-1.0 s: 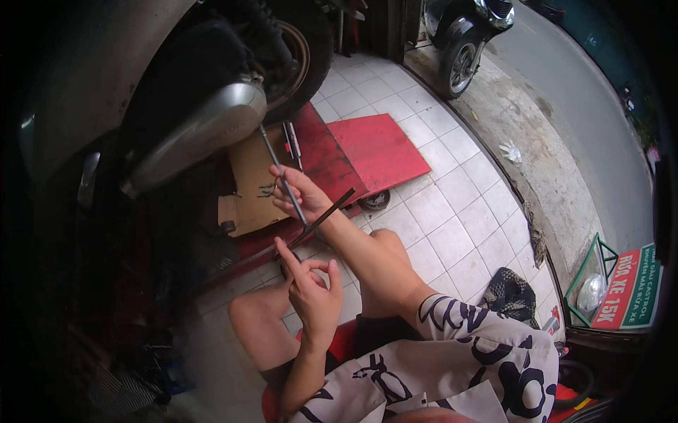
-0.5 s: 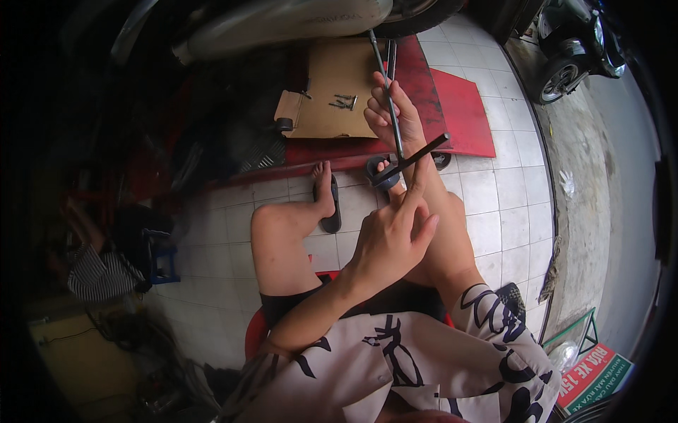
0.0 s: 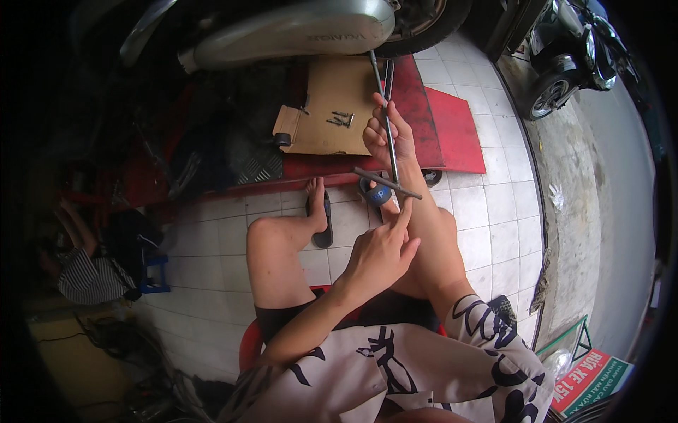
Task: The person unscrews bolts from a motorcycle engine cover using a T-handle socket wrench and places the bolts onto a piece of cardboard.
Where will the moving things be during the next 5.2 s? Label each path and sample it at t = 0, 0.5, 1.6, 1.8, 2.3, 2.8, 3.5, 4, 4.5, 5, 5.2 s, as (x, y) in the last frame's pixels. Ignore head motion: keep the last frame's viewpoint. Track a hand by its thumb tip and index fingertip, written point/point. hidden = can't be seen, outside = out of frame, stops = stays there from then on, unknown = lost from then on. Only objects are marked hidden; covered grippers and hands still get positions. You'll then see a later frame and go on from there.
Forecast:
metal T-handle socket wrench: (388, 133) (389, 135) (369, 140) (364, 139) (361, 138) (360, 138) (370, 141) (371, 142) (349, 130) (355, 143) (359, 142)
left hand: (415, 243)/(404, 196) (399, 236)/(373, 188) (375, 203)/(376, 196) (372, 194)/(375, 199) (355, 208)/(339, 170) (391, 230)/(364, 182) (375, 227)/(340, 182) (385, 230)/(351, 178) (343, 213)/(300, 179) (335, 211)/(304, 175) (337, 213)/(308, 177)
right hand: (391, 101)/(377, 98) (389, 100)/(379, 99) (375, 98)/(366, 102) (365, 102)/(360, 115) (365, 104)/(360, 118) (365, 102)/(359, 114) (371, 100)/(364, 109) (368, 99)/(362, 109) (365, 98)/(357, 109) (359, 104)/(356, 118) (361, 103)/(358, 117)

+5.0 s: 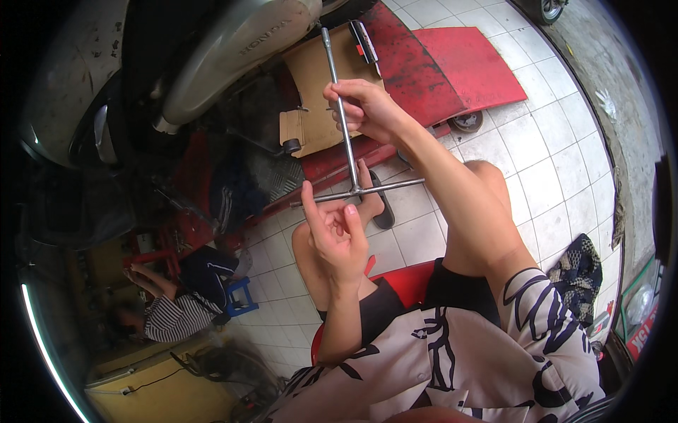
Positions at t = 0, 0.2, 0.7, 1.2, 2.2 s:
metal T-handle socket wrench: (344, 126) (348, 124) (353, 122) (360, 119) (356, 115)
left hand: (351, 206)/(302, 182) (354, 207)/(306, 183) (356, 212)/(306, 186) (362, 211)/(310, 184) (431, 208)/(405, 153)
right hand: (333, 83)/(336, 99) (334, 81)/(337, 97) (337, 75)/(342, 93) (339, 71)/(346, 89) (340, 61)/(337, 76)

